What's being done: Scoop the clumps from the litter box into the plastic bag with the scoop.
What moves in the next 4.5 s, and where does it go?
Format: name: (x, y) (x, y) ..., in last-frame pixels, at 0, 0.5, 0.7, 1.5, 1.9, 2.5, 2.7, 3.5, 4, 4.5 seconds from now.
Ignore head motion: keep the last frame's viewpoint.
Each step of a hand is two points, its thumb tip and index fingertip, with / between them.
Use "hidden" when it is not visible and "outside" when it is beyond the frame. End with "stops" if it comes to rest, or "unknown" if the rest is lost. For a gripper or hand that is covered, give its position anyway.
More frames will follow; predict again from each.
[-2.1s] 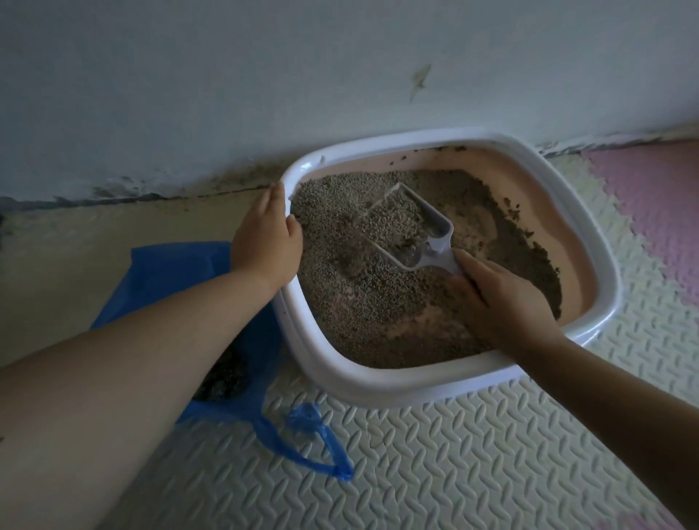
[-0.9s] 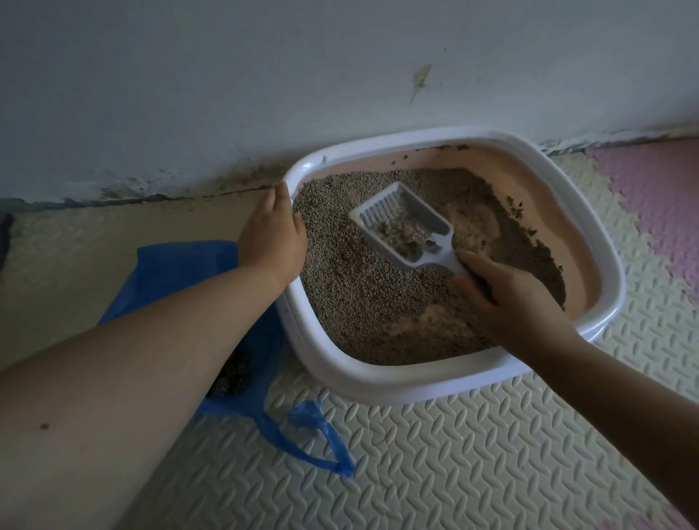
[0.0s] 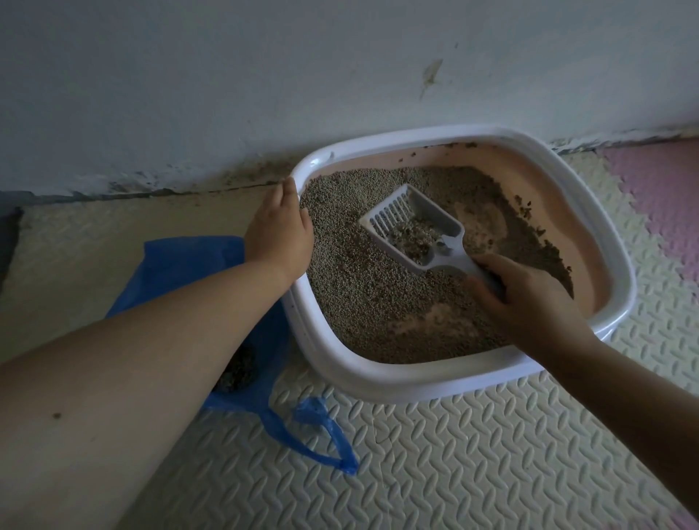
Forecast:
grey slotted litter scoop: (429, 240) (427, 245) (419, 250) (290, 320) (234, 331) (239, 339) (256, 357) (273, 357) (278, 336) (446, 270)
blue plastic bag: (213, 328) (213, 328) (213, 328) (172, 344) (161, 344) (163, 343) (164, 344) (169, 345) (167, 343) (196, 317)
left hand: (304, 206)/(288, 175) (305, 205)/(289, 174) (309, 207)/(291, 180) (153, 294)/(177, 284) (137, 282)/(164, 259) (138, 275)/(164, 251) (141, 275)/(167, 251) (144, 281)/(171, 256) (155, 281)/(182, 257) (307, 271)/(303, 226)
right hand: (467, 282)/(462, 268) (468, 284)/(465, 268) (460, 287)/(460, 272) (357, 355)/(338, 332) (320, 341)/(285, 322) (328, 339)/(298, 327) (341, 352)/(300, 337) (369, 361)/(324, 345) (373, 348)/(330, 330) (495, 294)/(469, 273)

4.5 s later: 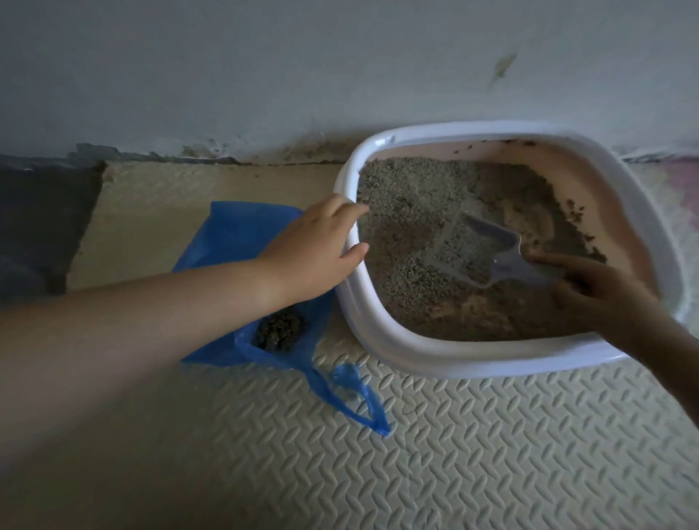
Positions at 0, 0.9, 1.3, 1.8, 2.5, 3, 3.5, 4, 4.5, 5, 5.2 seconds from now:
grey slotted litter scoop: (497, 258) (459, 201) (491, 202) (564, 220) (588, 211) (592, 209) (581, 209) (505, 284) (429, 214) (440, 203) (514, 191)
left hand: (368, 241)/(367, 200) (380, 196)/(355, 160) (381, 197)/(356, 161) (379, 198)/(356, 162) (379, 199)/(357, 163) (379, 198)/(355, 162) (378, 197)/(356, 162) (376, 194)/(356, 160) stops
right hand: (544, 287)/(521, 263) (473, 217)/(464, 234) (506, 224)/(499, 244) (590, 251)/(567, 261) (617, 249)/(589, 253) (619, 250)/(590, 262) (610, 253)/(584, 262) (542, 303)/(535, 317) (450, 234)/(447, 252) (454, 223)/(449, 246) (531, 222)/(510, 241)

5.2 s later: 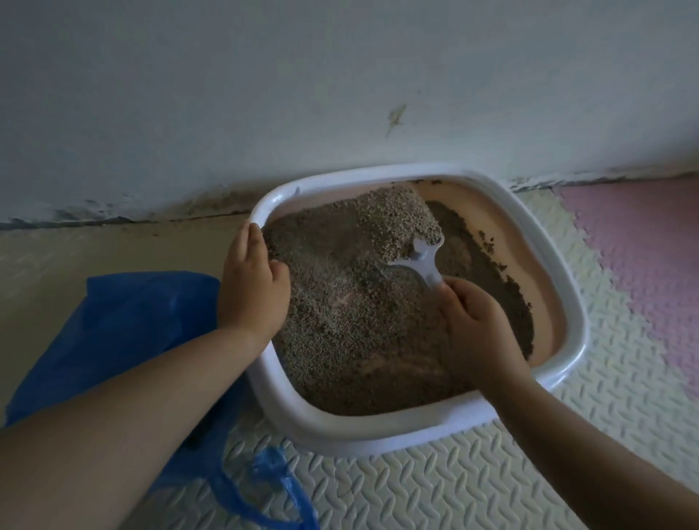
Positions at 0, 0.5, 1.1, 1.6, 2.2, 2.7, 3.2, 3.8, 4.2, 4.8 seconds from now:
grey slotted litter scoop: (415, 245) (512, 261) (530, 207) (494, 243) (464, 250) (463, 275) (458, 285) (447, 297) (439, 303) (436, 291)
left hand: (274, 252)/(253, 218) (276, 256)/(260, 231) (274, 257)/(261, 238) (276, 254)/(254, 219) (278, 255)/(254, 220) (278, 254)/(254, 217) (277, 254)/(254, 219) (275, 255)/(255, 221) (276, 256)/(258, 228) (275, 254)/(253, 219)
right hand: (434, 276)/(420, 295) (543, 297)/(524, 304) (573, 240)/(557, 252) (547, 280)/(536, 281) (518, 294)/(498, 283) (540, 320)/(502, 302) (538, 325)/(500, 306) (524, 329)/(489, 307) (512, 333)/(486, 311) (499, 336)/(473, 313)

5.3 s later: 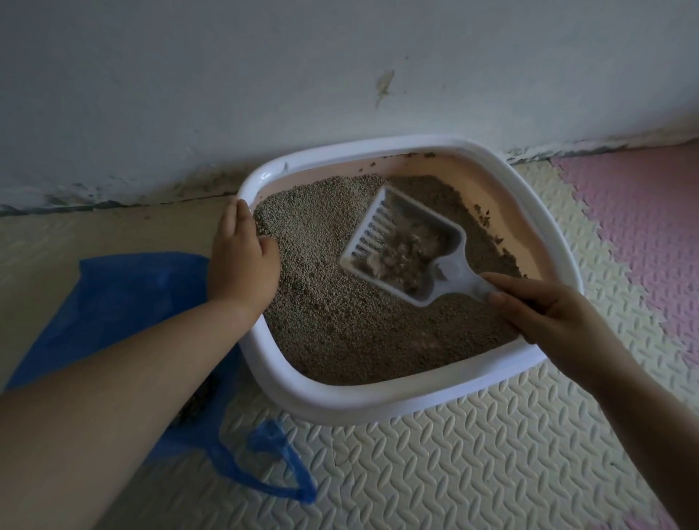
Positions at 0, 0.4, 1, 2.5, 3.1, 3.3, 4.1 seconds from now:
grey slotted litter scoop: (426, 260) (424, 262) (386, 277) (171, 393) (199, 402) (203, 404) (395, 280)
blue plastic bag: (129, 332) (129, 332) (129, 332) (118, 361) (126, 360) (123, 359) (133, 345)
left hand: (263, 230)/(239, 195) (263, 230)/(240, 194) (266, 231)/(244, 202) (88, 375)/(74, 352) (97, 372)/(89, 349) (95, 368)/(87, 345) (262, 267)/(247, 223)
right hand: (488, 294)/(468, 276) (480, 296)/(455, 288) (453, 303)/(429, 288) (263, 413)/(226, 386) (299, 399)/(251, 380) (306, 399)/(259, 383) (455, 276)/(431, 276)

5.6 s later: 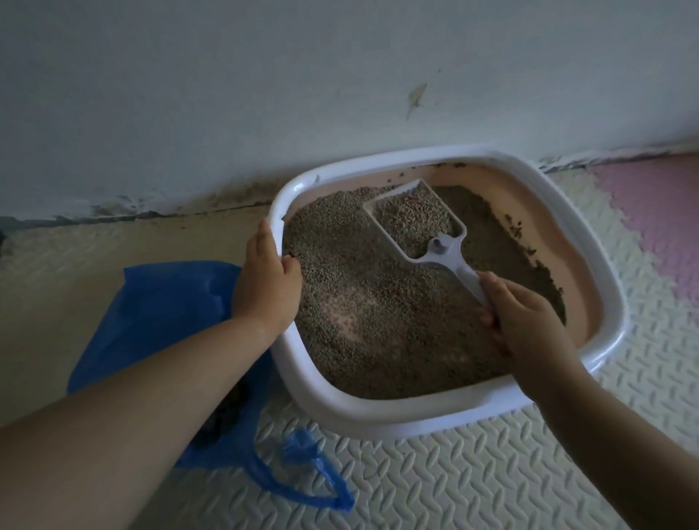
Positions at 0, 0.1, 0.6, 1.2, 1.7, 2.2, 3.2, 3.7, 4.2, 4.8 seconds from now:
grey slotted litter scoop: (433, 238) (448, 238) (443, 235) (429, 244) (387, 301) (334, 255) (417, 227) (425, 232) (434, 246) (502, 301)
left hand: (286, 252)/(264, 213) (286, 252)/(264, 212) (285, 257)/(262, 213) (287, 257)/(265, 213) (280, 255)/(263, 214) (283, 258)/(266, 215) (281, 252)/(264, 213) (284, 253)/(278, 217) (281, 253)/(266, 214) (282, 255)/(265, 214)
right hand: (490, 270)/(468, 275) (501, 272)/(480, 278) (496, 271)/(472, 272) (494, 273)/(469, 279) (424, 297)/(414, 300) (380, 254)/(367, 249) (470, 265)/(457, 243) (481, 279)/(463, 254) (493, 288)/(471, 263) (559, 312)/(543, 303)

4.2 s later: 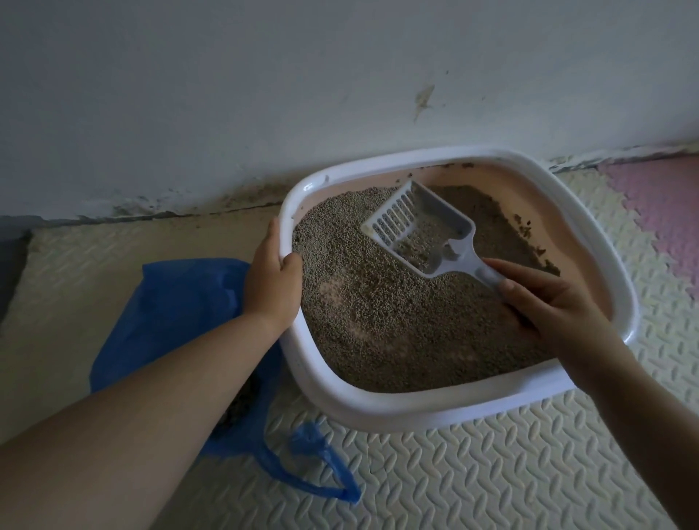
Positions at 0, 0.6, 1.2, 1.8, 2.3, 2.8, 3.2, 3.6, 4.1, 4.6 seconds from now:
grey slotted litter scoop: (439, 243) (507, 298) (389, 229) (433, 224) (446, 237) (435, 237) (422, 247) (417, 260) (405, 276) (346, 327)
left hand: (290, 251)/(276, 213) (291, 253)/(276, 213) (291, 249)/(274, 213) (291, 250)/(274, 214) (292, 252)/(277, 214) (291, 250)/(274, 214) (291, 251)/(277, 213) (291, 251)/(274, 213) (292, 251)/(274, 212) (235, 317)/(256, 264)
right hand: (496, 283)/(475, 260) (565, 309)/(549, 300) (402, 240)/(394, 253) (457, 264)/(445, 271) (477, 287)/(463, 282) (470, 290)/(456, 285) (463, 297)/(448, 291) (459, 307)/(447, 294) (450, 319)/(436, 296) (412, 366)/(390, 339)

